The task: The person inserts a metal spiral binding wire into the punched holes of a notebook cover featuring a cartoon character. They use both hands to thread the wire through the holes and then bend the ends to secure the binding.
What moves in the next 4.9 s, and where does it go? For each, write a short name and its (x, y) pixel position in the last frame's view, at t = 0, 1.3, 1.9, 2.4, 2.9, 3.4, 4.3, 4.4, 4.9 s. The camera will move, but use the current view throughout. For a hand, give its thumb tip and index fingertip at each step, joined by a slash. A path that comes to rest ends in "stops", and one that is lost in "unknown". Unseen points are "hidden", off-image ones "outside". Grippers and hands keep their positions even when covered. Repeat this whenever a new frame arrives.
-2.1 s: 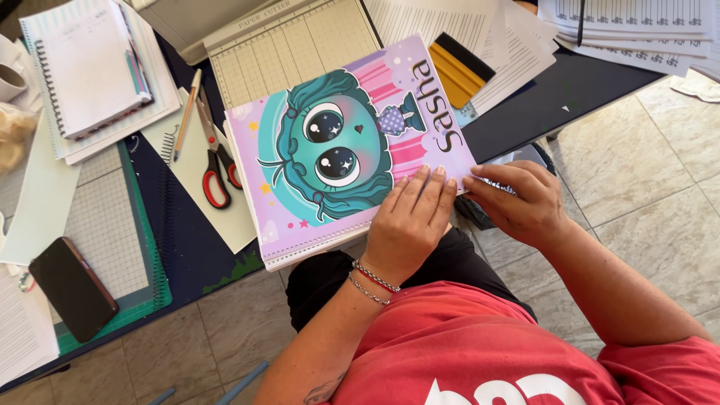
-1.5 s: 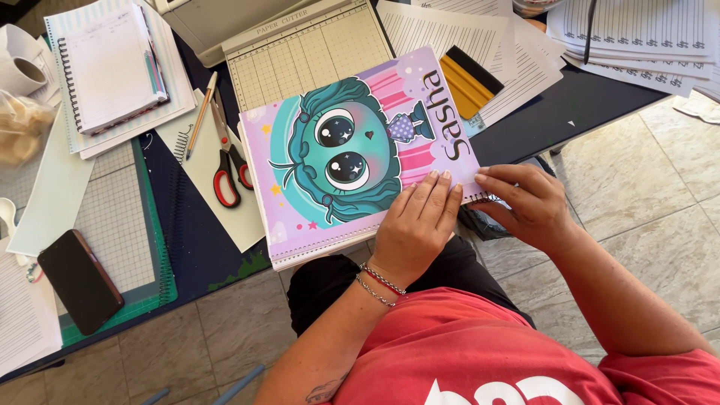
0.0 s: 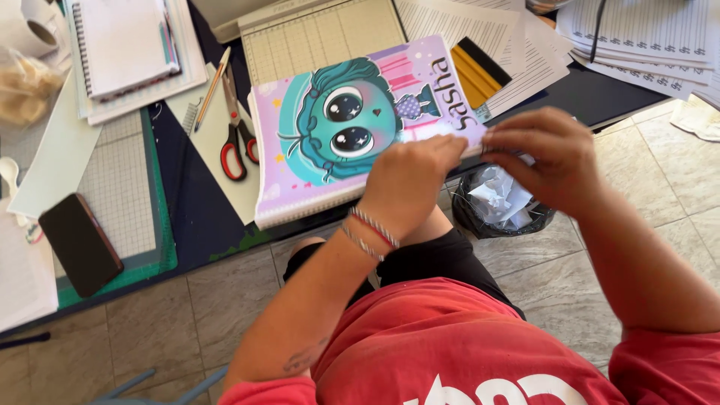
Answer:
purple cartoon Sasha notebook: (362, 129) (340, 112) (337, 111) (340, 112) (339, 109) (337, 110) (358, 139) stops
black spiral binding wire: (491, 147) (488, 104) (479, 104) (480, 108) (484, 109) (485, 109) (470, 193) (470, 193) (476, 190)
left hand: (446, 159)/(458, 149) (458, 121)/(420, 122) (467, 123)/(425, 127) (466, 121)/(423, 128) (457, 124)/(430, 130) (461, 124)/(420, 123) (445, 187)/(450, 174) stops
right hand: (483, 155)/(486, 143) (470, 106)/(469, 89) (469, 107)/(472, 92) (472, 111)/(467, 97) (480, 119)/(468, 90) (475, 110)/(468, 97) (459, 194)/(464, 184) (461, 193)/(465, 179) (465, 192)/(461, 187)

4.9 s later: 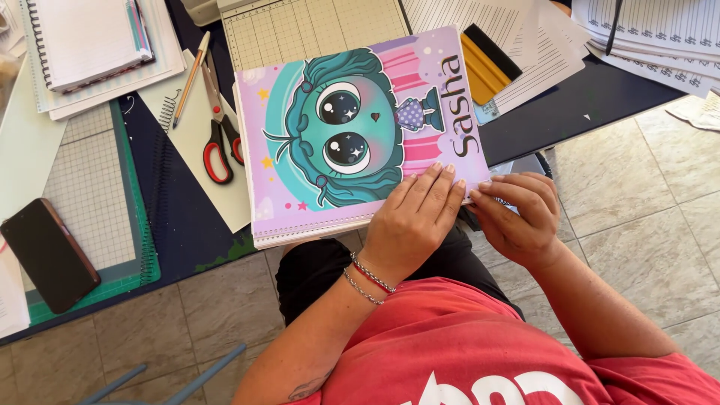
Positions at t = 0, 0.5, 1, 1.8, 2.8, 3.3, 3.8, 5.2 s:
purple cartoon Sasha notebook: (360, 137) (360, 135) (359, 134) (358, 137) (332, 118) (338, 120) (345, 142) (337, 117)
black spiral binding wire: (486, 199) (483, 199) (482, 197) (489, 192) (502, 140) (492, 156) (478, 199) (477, 147)
left hand: (455, 200)/(462, 183) (455, 200)/(462, 183) (455, 199)/(460, 181) (450, 186)/(462, 174) (458, 147)/(439, 156) (452, 158)/(442, 164) (440, 194)/(452, 177) (455, 152)/(443, 149)
right hand: (474, 201)/(470, 196) (472, 200)/(474, 191) (472, 200)/(472, 187) (483, 193)/(482, 175) (472, 145)/(481, 127) (474, 160)/(476, 134) (464, 204)/(469, 177) (467, 148)/(467, 131)

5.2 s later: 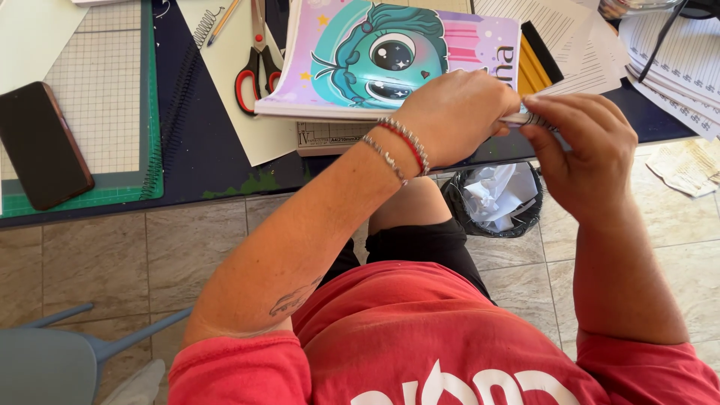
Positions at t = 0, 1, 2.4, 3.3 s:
purple cartoon Sasha notebook: (396, 68) (397, 79) (398, 80) (400, 86)
black spiral binding wire: (537, 119) (522, 145) (514, 151) (509, 155)
left hand: (503, 127)/(492, 122) (487, 145)/(510, 102) (465, 136)/(510, 103) (473, 141)/(513, 110)
right hand: (526, 119)/(531, 103) (517, 148)/(522, 123) (507, 149)/(511, 139) (497, 161)/(500, 144)

